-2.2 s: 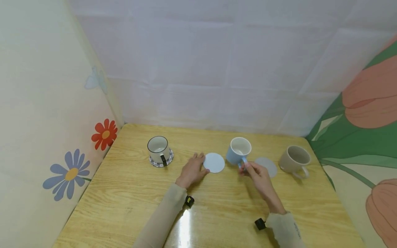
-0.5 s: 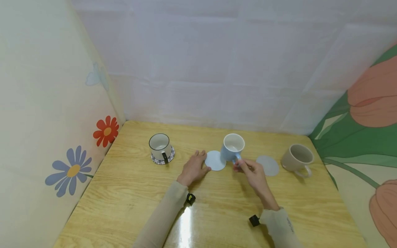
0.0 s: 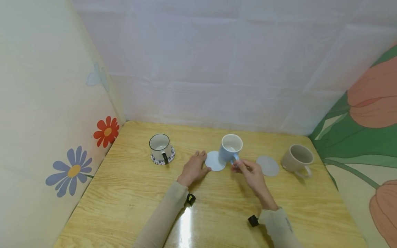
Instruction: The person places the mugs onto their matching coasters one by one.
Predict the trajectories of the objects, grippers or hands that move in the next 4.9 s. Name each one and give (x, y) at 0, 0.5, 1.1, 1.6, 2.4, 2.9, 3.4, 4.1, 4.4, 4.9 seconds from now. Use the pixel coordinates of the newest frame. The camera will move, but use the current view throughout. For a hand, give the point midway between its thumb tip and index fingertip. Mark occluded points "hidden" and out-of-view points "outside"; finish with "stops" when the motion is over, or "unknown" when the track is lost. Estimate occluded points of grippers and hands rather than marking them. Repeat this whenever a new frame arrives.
light blue mug: (230, 149) (228, 148) (225, 148) (224, 149) (222, 150) (220, 151) (219, 152) stops
right hand: (239, 165) (236, 163) (234, 163) (233, 164) (230, 165) (229, 166) (228, 167) stops

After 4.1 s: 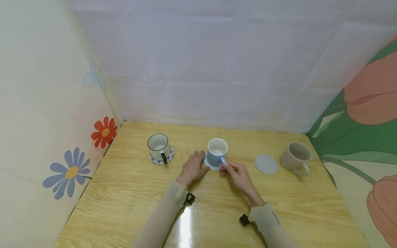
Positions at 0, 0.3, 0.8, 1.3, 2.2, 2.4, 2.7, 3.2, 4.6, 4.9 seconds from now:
right hand: (226, 167) (226, 167) (225, 168) (225, 169) (226, 167) (227, 167) (230, 167) (234, 165) (251, 156) (258, 156)

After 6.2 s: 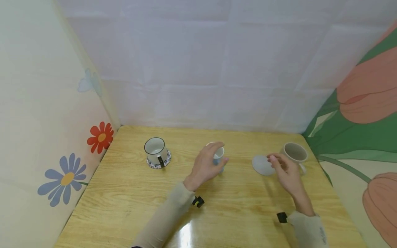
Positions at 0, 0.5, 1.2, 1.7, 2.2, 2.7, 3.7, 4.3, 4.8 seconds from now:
left hand: (230, 153) (238, 154) (249, 155) (256, 156) (261, 156) (263, 157) (262, 159) (263, 160) (262, 162)
right hand: (275, 158) (283, 157) (298, 155) (305, 156) (308, 157) (311, 159) (312, 165) (308, 169) (305, 171)

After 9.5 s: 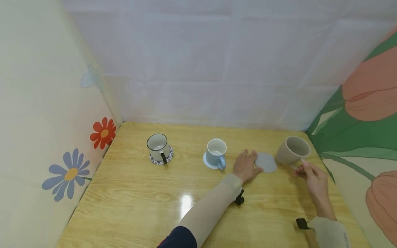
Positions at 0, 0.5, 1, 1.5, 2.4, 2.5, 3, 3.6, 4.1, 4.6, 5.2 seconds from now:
beige-gray mug: (293, 151) (291, 151) (287, 151) (284, 152) (280, 153) (280, 153) (278, 154) (276, 154) (274, 154) stops
right hand: (306, 167) (304, 168) (301, 168) (299, 167) (296, 168) (295, 169) (292, 170) (289, 170) (287, 170) (285, 170) (284, 169)

